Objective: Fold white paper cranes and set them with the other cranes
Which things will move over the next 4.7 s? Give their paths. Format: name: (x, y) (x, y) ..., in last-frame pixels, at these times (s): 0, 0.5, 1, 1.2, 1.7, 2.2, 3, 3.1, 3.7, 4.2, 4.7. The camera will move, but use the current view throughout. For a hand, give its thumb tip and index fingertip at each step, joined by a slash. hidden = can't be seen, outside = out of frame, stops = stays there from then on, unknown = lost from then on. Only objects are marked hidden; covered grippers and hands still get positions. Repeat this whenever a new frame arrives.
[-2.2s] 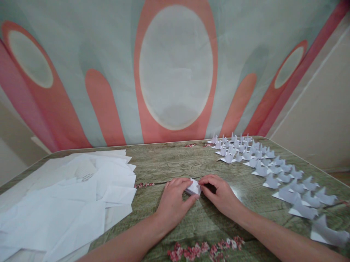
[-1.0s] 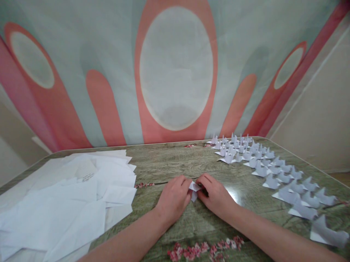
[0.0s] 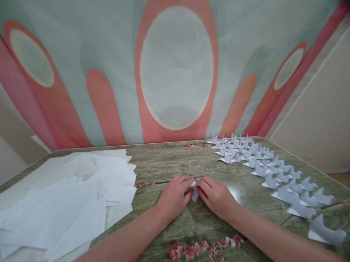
partly folded white paper crane: (194, 190) (193, 191) (193, 192) (193, 191) (193, 192) (193, 192) (192, 194) (191, 194) (192, 195) (193, 196) (195, 200)
right hand: (200, 187)/(197, 189) (197, 192)/(194, 192) (197, 193)/(195, 194) (196, 195)/(196, 193) (203, 188)/(199, 189) (200, 188)/(195, 187) (199, 191)/(194, 190) (198, 192)/(194, 190) (196, 193)/(194, 190) (195, 192)/(194, 189) (198, 196)/(193, 192)

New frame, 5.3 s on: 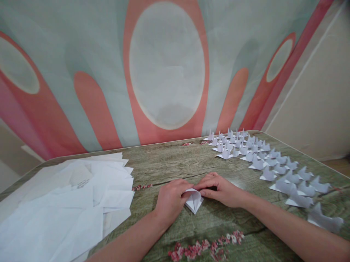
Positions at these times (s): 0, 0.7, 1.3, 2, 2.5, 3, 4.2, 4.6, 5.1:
left hand: (192, 192)/(197, 190) (192, 191)/(195, 190) (190, 193)/(196, 188) (195, 194)/(199, 186) (194, 195)/(197, 190) (198, 200)/(198, 190) (194, 197)/(200, 193) (195, 199)/(200, 194) (196, 201)/(200, 195)
right hand: (200, 195)/(192, 192) (197, 195)/(190, 192) (194, 195)/(193, 192) (197, 194)/(195, 191) (197, 193)/(195, 191) (198, 194)/(196, 193) (199, 192)/(199, 194) (202, 192)/(198, 192) (203, 191)/(198, 191)

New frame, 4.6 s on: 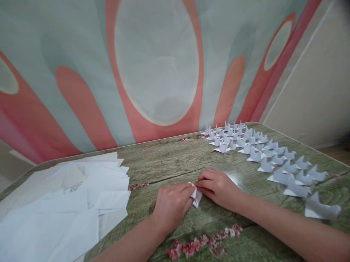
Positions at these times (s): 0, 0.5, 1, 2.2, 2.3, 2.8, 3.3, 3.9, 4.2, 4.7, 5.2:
left hand: (192, 196)/(197, 190) (193, 197)/(197, 191) (193, 199)/(198, 192) (206, 217)/(201, 190) (207, 219)/(201, 190) (207, 221)/(199, 191) (206, 233)/(200, 200) (207, 246)/(199, 208) (199, 227)/(194, 198) (193, 204)/(193, 190) (193, 201)/(196, 188)

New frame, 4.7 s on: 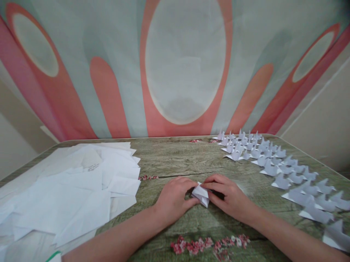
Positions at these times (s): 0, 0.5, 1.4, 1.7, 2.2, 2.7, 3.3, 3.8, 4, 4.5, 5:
partly folded white paper crane: (201, 195) (204, 198) (204, 196) (204, 197) (203, 197) (204, 200) stops
left hand: (202, 203)/(202, 191) (202, 201)/(206, 189) (196, 190)/(202, 188) (197, 193)/(203, 190) (196, 193)/(202, 192) (199, 194)/(205, 194) (202, 197)/(204, 193) (203, 199)/(204, 191) (204, 198)/(204, 191) (204, 194)/(204, 192) (203, 193)/(203, 194)

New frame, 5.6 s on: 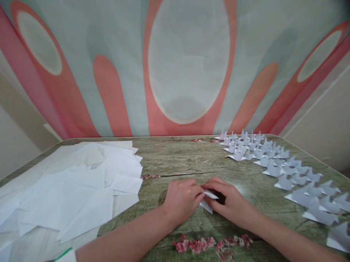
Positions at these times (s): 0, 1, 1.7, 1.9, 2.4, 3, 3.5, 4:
partly folded white paper crane: (207, 199) (205, 199) (206, 195) (204, 192) (203, 193) (203, 192) (205, 194) (201, 192)
left hand: (204, 194)/(203, 196) (201, 196)/(203, 194) (199, 195)/(197, 195) (197, 192)/(196, 193) (197, 193)/(195, 195) stops
right hand: (210, 199)/(202, 194) (210, 199)/(202, 196) (213, 212)/(207, 209) (208, 213)/(199, 200) (206, 210)/(206, 204) (210, 212)/(203, 204) (209, 207)/(213, 207) (205, 198)/(202, 196)

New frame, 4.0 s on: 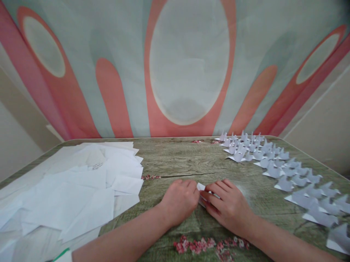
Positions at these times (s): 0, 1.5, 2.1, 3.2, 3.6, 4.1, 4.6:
partly folded white paper crane: (201, 192) (203, 193) (204, 192) (207, 189) (204, 184) (203, 190) (203, 186)
left hand: (196, 195)/(194, 197) (197, 195)/(202, 187) (197, 196)/(203, 187) (202, 193)/(206, 187) (198, 186)/(199, 186) (200, 191)/(202, 192) (203, 195)/(206, 187)
right hand: (205, 198)/(202, 196) (204, 210)/(202, 199) (208, 225)/(206, 211) (207, 194)/(205, 189) (211, 189)/(208, 192) (213, 192)/(208, 194) (208, 193)/(206, 195)

